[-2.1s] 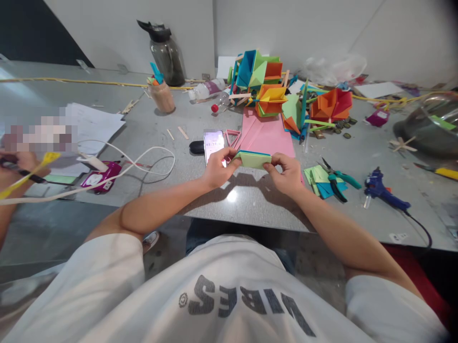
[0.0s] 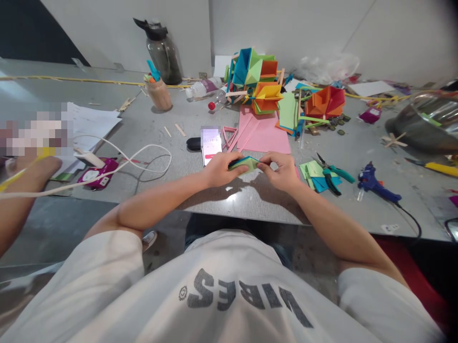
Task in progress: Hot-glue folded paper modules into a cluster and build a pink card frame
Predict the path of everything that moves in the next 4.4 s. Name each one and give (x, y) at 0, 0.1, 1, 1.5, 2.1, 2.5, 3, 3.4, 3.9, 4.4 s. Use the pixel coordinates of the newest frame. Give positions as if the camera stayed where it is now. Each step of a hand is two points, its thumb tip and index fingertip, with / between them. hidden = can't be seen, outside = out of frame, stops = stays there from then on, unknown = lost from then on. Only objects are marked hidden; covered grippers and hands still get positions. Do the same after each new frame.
green and blue folded paper stack: (245, 164) (246, 162) (245, 170) (236, 156) (244, 178) (243, 176) (242, 176) (244, 179) (243, 172) (241, 162)
blue folded paper module: (324, 184) (324, 184) (324, 184) (324, 184) (324, 184) (324, 184) (324, 184) (324, 184) (320, 181) (346, 179)
left hand: (247, 167)/(245, 164) (247, 165)/(244, 166) (247, 169)/(243, 167) (239, 157)/(240, 146) (250, 181)/(252, 174) (246, 181)/(251, 171) (241, 178)/(249, 169) (244, 181)/(251, 172) (242, 173)/(249, 163) (241, 166)/(249, 149)
right hand: (253, 163)/(260, 168) (253, 163)/(260, 167) (260, 158)/(261, 164) (363, 123)/(342, 127) (328, 126)/(321, 135) (271, 153)/(271, 150) (312, 164)/(316, 163) (331, 188)/(334, 184) (318, 188)/(321, 192) (365, 179)/(359, 176)

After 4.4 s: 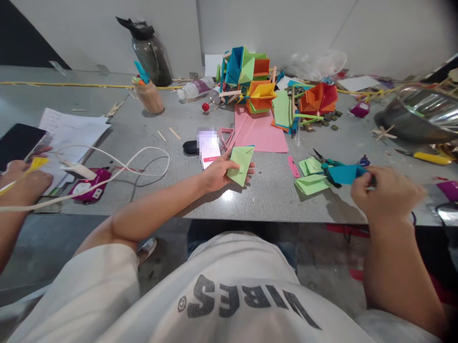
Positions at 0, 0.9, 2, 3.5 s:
green and blue folded paper stack: (240, 164) (232, 171) (237, 162) (245, 164)
blue folded paper module: (346, 174) (241, 154) (256, 157) (255, 179)
left hand: (241, 168)/(248, 150) (241, 146)/(241, 163) (241, 153)/(247, 163) (239, 156)/(252, 165)
right hand: (362, 173)/(355, 170) (240, 176)/(237, 177) (245, 159)/(252, 161) (242, 162)/(256, 168)

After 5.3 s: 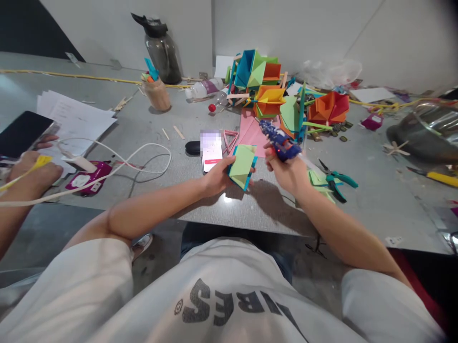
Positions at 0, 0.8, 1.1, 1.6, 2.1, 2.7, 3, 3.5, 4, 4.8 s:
blue hot glue gun: (279, 140) (281, 156) (273, 167) (266, 173) (268, 175) (272, 173) (276, 171) (279, 169) (278, 174) (277, 173)
left hand: (236, 156)/(252, 162) (235, 159)/(251, 168) (229, 159)/(247, 164) (230, 148)/(250, 159) (234, 152)/(251, 168) (236, 156)/(252, 170) (236, 157)/(250, 175) (236, 159)/(251, 172) (227, 150)/(246, 164) (230, 154)/(246, 167)
right hand: (263, 149)/(264, 152) (266, 164)/(264, 161) (269, 176)/(261, 172) (265, 182)/(260, 181) (266, 184)/(268, 185) (267, 182)/(275, 183) (269, 178)/(277, 181) (270, 177)/(277, 175) (275, 188)/(269, 182) (271, 184)/(278, 181)

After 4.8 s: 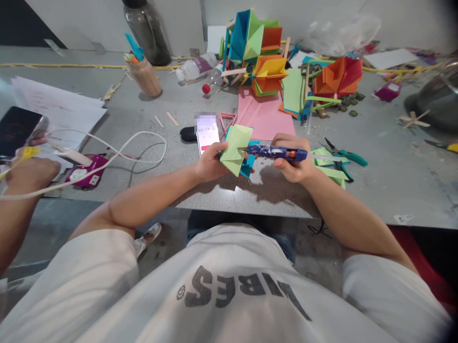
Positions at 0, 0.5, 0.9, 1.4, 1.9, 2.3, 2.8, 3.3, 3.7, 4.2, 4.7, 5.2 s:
green and blue folded paper stack: (235, 149) (237, 152) (235, 151) (235, 153) (234, 154) (233, 150) (231, 145) (231, 143) (234, 144) (197, 97) (181, 87) (178, 84)
blue folded paper module: (249, 162) (249, 164) (250, 161) (251, 162) (251, 162) (250, 159) (248, 155) (247, 155) (249, 153) (222, 105) (200, 89) (196, 86)
blue hot glue gun: (276, 152) (277, 153) (286, 142) (284, 146) (283, 146) (285, 145) (291, 137) (284, 157) (290, 151) (306, 114) (295, 121) (296, 121)
left hand: (226, 138)/(244, 150) (230, 140)/(247, 151) (226, 139)/(247, 149) (226, 143)/(245, 154) (224, 142)/(247, 150) (223, 140)/(249, 141) (215, 125)/(243, 141) (213, 119)/(243, 138) (220, 125)/(245, 144) (172, 78)/(218, 111) (160, 77)/(192, 93) (155, 70)/(195, 91)
right hand: (271, 166)/(279, 163) (269, 167)/(281, 158) (279, 163)/(276, 152) (279, 161)/(277, 158) (278, 161)/(280, 158) (279, 159)/(283, 155) (285, 155)/(281, 147) (281, 179)/(273, 163) (292, 164)/(273, 159) (331, 116)/(283, 132) (305, 120)/(277, 136) (309, 122)/(279, 137)

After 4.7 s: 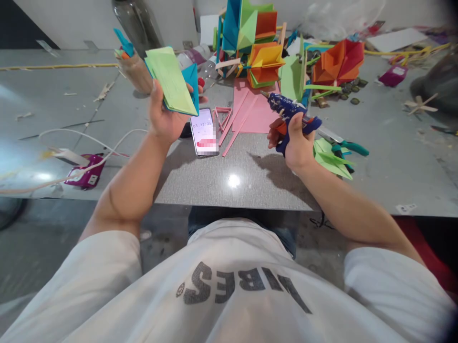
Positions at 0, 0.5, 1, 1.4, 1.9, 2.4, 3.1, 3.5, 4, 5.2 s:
green and blue folded paper stack: (171, 81) (168, 78) (165, 74) (178, 86) (172, 84) (187, 107) (215, 126) (219, 135) (223, 142) (219, 142)
blue folded paper module: (191, 82) (187, 80) (189, 85) (199, 96) (196, 96) (206, 118) (235, 135) (236, 145) (239, 152) (241, 148)
blue hot glue gun: (291, 111) (291, 111) (295, 108) (295, 109) (296, 107) (295, 107) (277, 137) (270, 142) (266, 148) (274, 134)
left hand: (149, 72)/(182, 87) (144, 65)/(185, 85) (133, 54)/(185, 86) (153, 61)/(192, 95) (141, 60)/(192, 97) (153, 84)/(197, 106) (196, 103)/(226, 122) (203, 114)/(229, 125) (207, 118)/(234, 129) (205, 115)/(233, 126)
right hand: (299, 109)/(273, 128) (304, 111)/(274, 129) (314, 106)/(275, 127) (304, 108)/(274, 125) (301, 110)/(275, 123) (303, 104)/(272, 125) (288, 143)/(268, 155) (272, 150)/(260, 156) (265, 161)/(269, 161) (270, 149)/(276, 145)

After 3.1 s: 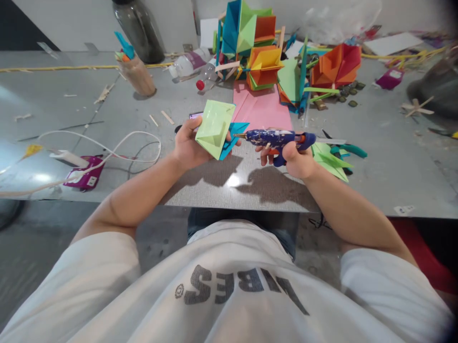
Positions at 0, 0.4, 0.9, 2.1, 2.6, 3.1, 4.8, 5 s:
green and blue folded paper stack: (215, 128) (218, 137) (222, 144) (219, 144) (219, 134) (224, 138) stops
blue folded paper module: (234, 137) (236, 147) (238, 153) (240, 150) (238, 137) (242, 138) (245, 141) (246, 142)
blue hot glue gun: (276, 139) (269, 145) (264, 150) (273, 136) (274, 143) (262, 154) (387, 150) (386, 152)
left hand: (196, 106)/(225, 124) (202, 116)/(228, 127) (207, 120)/(234, 131) (205, 117)/(233, 128) (195, 115)/(228, 126) (201, 119)/(227, 132) (210, 120)/(235, 130) (212, 120)/(237, 132)
right hand: (287, 146)/(267, 157) (271, 152)/(260, 158) (264, 163)/(268, 163) (269, 151)/(275, 147) (272, 156)/(265, 158) (261, 166)/(262, 168) (389, 159)/(396, 140) (389, 163)/(395, 143)

